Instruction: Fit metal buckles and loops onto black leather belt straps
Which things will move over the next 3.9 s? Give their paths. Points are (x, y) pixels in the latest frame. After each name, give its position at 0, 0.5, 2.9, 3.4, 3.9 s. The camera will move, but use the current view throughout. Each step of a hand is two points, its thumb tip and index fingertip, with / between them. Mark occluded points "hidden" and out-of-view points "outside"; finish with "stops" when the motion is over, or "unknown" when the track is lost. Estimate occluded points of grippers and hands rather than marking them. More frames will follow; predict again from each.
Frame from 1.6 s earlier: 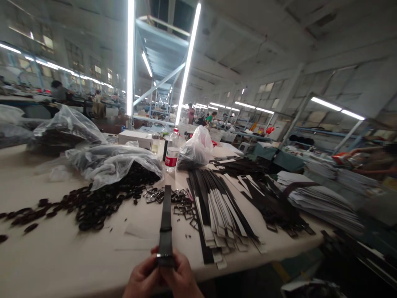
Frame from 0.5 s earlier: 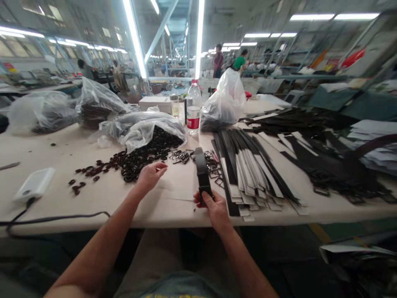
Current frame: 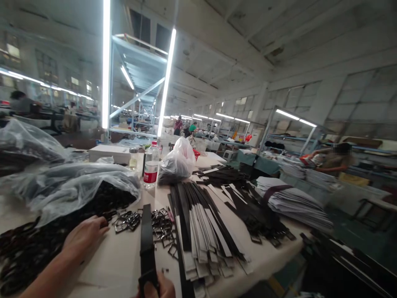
black leather strap with buckle: (150, 246) (146, 253) (144, 241) (142, 241) (146, 245)
left hand: (109, 225)/(107, 230) (126, 233)/(122, 234) (145, 268)/(148, 274) (145, 277)/(145, 277) (144, 282)/(142, 281)

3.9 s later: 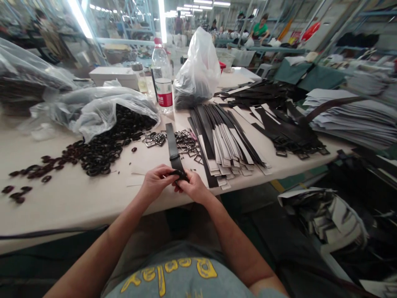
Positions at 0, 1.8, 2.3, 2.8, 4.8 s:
black leather strap with buckle: (174, 155) hidden hidden (166, 163) (213, 133)

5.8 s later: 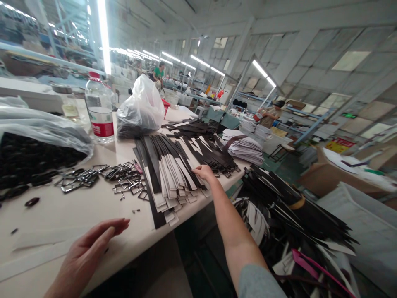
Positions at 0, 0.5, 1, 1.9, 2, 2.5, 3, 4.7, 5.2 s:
black leather strap: hidden hidden (194, 163) (100, 209) (108, 213) (94, 205) (61, 272) (133, 245) (118, 253)
black leather strap: hidden hidden (192, 160) (93, 207) (103, 208) (94, 199) (109, 208) stops
white backing paper strips: (40, 247) (40, 247) (40, 247) (40, 247) (40, 247) (40, 247) (40, 247) (104, 238) (104, 237)
right hand: (192, 170)/(195, 172) (193, 169)/(197, 172) (196, 167)/(198, 169) (138, 209)/(133, 205) (135, 214)/(130, 207) (100, 215)/(105, 209) (122, 253)/(114, 263) (125, 251)/(131, 243) unknown

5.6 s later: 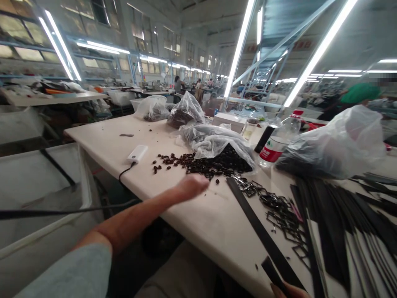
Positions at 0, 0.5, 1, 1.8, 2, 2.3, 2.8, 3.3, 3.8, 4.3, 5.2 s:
black leather strap: (263, 279) (251, 267) (272, 282) (280, 279) (278, 278) (276, 278) (274, 275) (274, 274) (272, 272) stops
white backing paper strips: (194, 192) (155, 151) stops
black belt loop: hidden hidden hidden hidden hidden hidden (221, 179) (232, 195) (236, 214) (237, 216) (228, 206)
black belt loop: hidden hidden hidden hidden hidden hidden (221, 181) (232, 197) (237, 219) (240, 222) (232, 210)
left hand: (201, 186)/(201, 185) (243, 264)/(246, 252) (268, 290)/(265, 295) (214, 189)/(214, 190) (207, 178)/(209, 175) (209, 177)/(211, 175) (221, 180)/(223, 177) (235, 197)/(233, 192) (231, 200)/(233, 194) (240, 227)/(244, 218) (229, 206)/(232, 203)

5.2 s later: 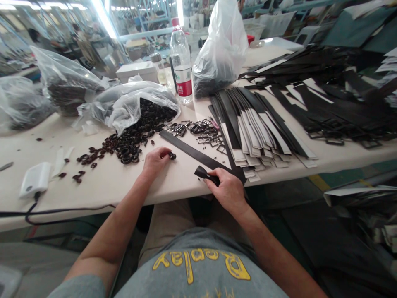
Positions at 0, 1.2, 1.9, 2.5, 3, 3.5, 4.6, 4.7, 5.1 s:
black leather strap: (208, 175) (208, 176) (208, 176) (208, 176) (208, 176) (208, 176) (192, 182) (194, 181) (192, 184)
black belt loop: (171, 156) (175, 153) (175, 151) (174, 153) (175, 153) (167, 151) (184, 180) (186, 180) (194, 183)
black belt loop: (174, 156) (178, 155) (179, 153) stops
left hand: (169, 155)/(171, 151) (175, 156)/(172, 150) (174, 154)/(174, 155) (172, 153)/(179, 151) (173, 154)/(176, 152) (164, 151)/(174, 145) (186, 183)/(189, 173) (186, 185)/(190, 173) (193, 185)/(195, 176)
right hand: (207, 178)/(209, 176) (208, 179)/(209, 176) (207, 179)/(209, 176) (207, 179)/(209, 176) (207, 179)/(209, 176) (207, 178)/(209, 177) (200, 185)/(198, 192) (200, 185)/(199, 192) (199, 188)/(199, 197)

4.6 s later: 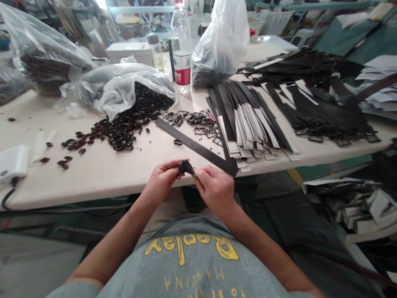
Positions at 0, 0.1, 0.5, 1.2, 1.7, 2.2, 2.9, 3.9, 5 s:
black leather strap: (190, 169) (192, 168) (190, 171) (190, 172) (197, 167) (202, 165) (205, 164) (197, 165) (196, 166)
black belt loop: (181, 167) (184, 167) (191, 171) (194, 174) hidden hidden hidden hidden hidden
metal buckle: hidden hidden hidden hidden hidden hidden (183, 124) (190, 153) (202, 170)
left hand: (184, 170)/(187, 161) (184, 172)/(187, 161) (191, 171)/(192, 165) (191, 170)/(190, 170) (197, 164)/(194, 167) (203, 131)/(203, 131) (185, 124)/(183, 129) (189, 153)/(187, 156) (200, 172)/(197, 166)
right hand: (197, 173)/(195, 179) (197, 172)/(196, 179) (196, 175)/(195, 183) (197, 180)/(200, 186) (200, 173)/(199, 180) (206, 171)/(206, 179) (208, 171)/(206, 177) (202, 169)/(198, 170) (199, 172)/(201, 181)

